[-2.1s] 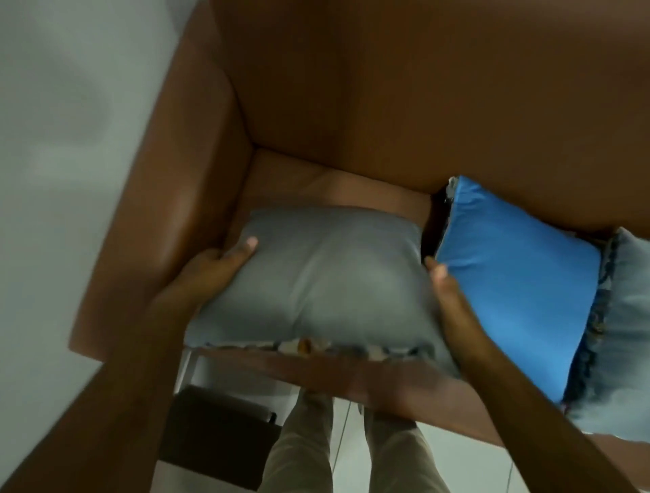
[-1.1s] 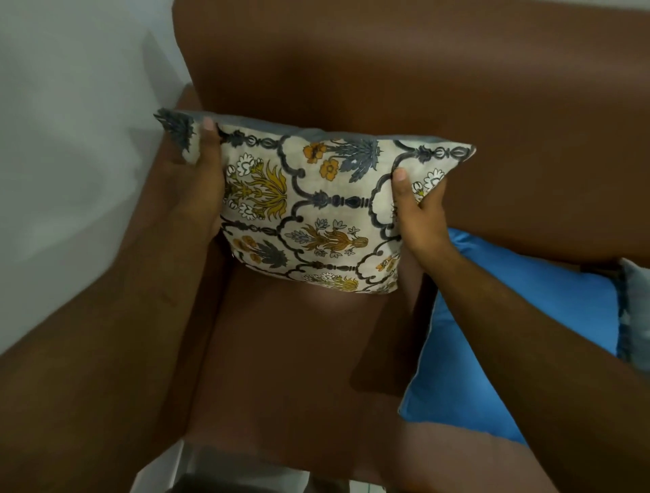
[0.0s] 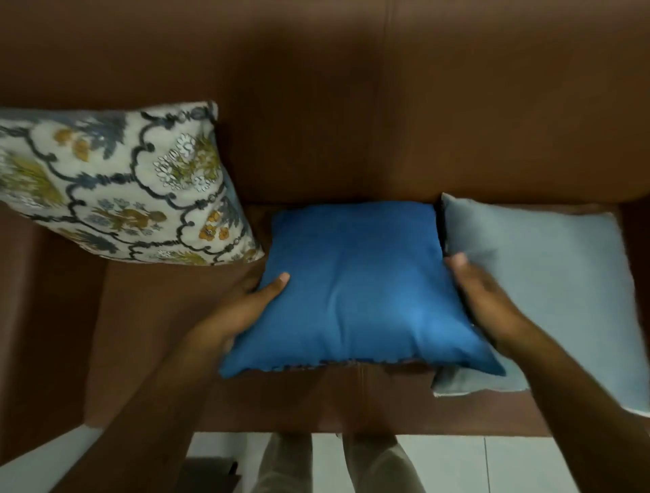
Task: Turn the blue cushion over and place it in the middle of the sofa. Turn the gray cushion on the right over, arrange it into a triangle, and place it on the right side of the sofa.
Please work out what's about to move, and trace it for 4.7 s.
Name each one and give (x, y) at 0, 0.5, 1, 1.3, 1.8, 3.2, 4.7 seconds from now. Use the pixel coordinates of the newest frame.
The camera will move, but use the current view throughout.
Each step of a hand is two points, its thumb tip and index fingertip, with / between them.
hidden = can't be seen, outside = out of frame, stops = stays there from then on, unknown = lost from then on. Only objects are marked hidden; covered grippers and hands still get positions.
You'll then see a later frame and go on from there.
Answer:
blue patterned cushion: (361, 285) (348, 180) (353, 187) (349, 191) stops
gray and cream floral cushion: (543, 295) (543, 295) (543, 295) (543, 295) (550, 298) outside outside
left hand: (290, 273)/(282, 270) (283, 129)/(237, 127) (262, 97)/(223, 117) (291, 180)/(252, 187) (522, 302)/(469, 288) outside/(505, 116) outside
right hand: (459, 253)/(431, 256) (443, 124)/(457, 123) (477, 101)/(478, 113) (493, 151)/(502, 153) (618, 299)/(633, 303) outside outside

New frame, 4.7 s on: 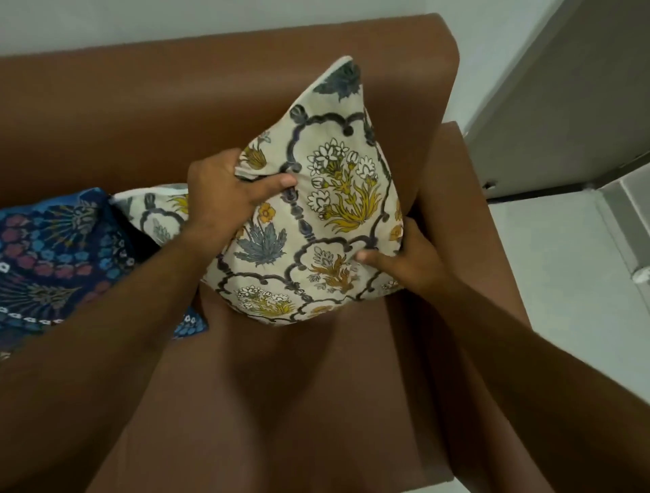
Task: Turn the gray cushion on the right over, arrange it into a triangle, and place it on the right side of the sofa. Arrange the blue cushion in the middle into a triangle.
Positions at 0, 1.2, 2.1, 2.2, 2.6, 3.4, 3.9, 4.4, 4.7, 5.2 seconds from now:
blue patterned cushion: (56, 269) (56, 269) (56, 269) (56, 269) (56, 269) (55, 274) outside (5, 249) (26, 246) (15, 263)
gray and cream floral cushion: (300, 213) (328, 214) (335, 218) (331, 218) (319, 225) (277, 241) stops
left hand: (294, 167)/(267, 165) (326, 226)/(258, 173) (350, 214)/(280, 148) (337, 218)/(266, 151) (263, 224)/(207, 164) outside outside outside outside outside
right hand: (354, 259)/(377, 221) (439, 201)/(456, 186) (418, 200)/(436, 181) (408, 188)/(432, 156) (402, 199)/(435, 164) (68, 319)/(104, 269) outside/(32, 206) outside/(32, 185) (13, 239)/(90, 200) outside/(46, 209)

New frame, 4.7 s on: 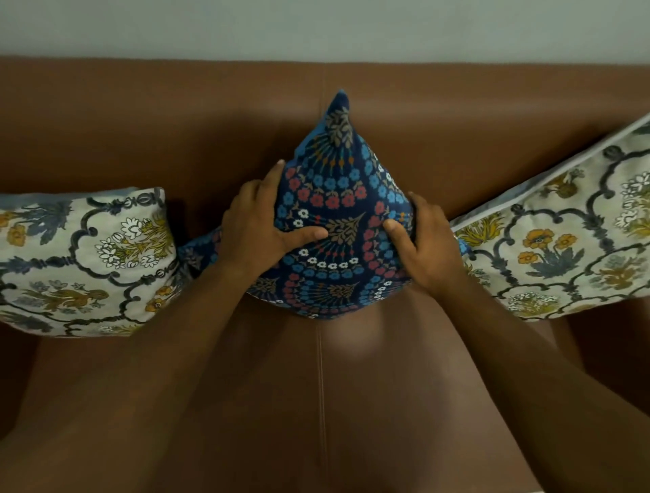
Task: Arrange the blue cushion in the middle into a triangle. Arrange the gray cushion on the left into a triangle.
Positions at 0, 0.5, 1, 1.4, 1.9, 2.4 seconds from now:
gray and cream floral cushion: (66, 264) (66, 264) (33, 270) (33, 271) outside outside
blue patterned cushion: (330, 224) (317, 238) stops
left hand: (330, 232)/(277, 162) (241, 267)/(180, 215) (54, 285)/(26, 199) (6, 286)/outside outside outside
right hand: (387, 216)/(408, 190) (402, 215)/(420, 194) (118, 314)/(180, 272) (89, 303)/(120, 265) outside/(73, 204) outside/(6, 156)

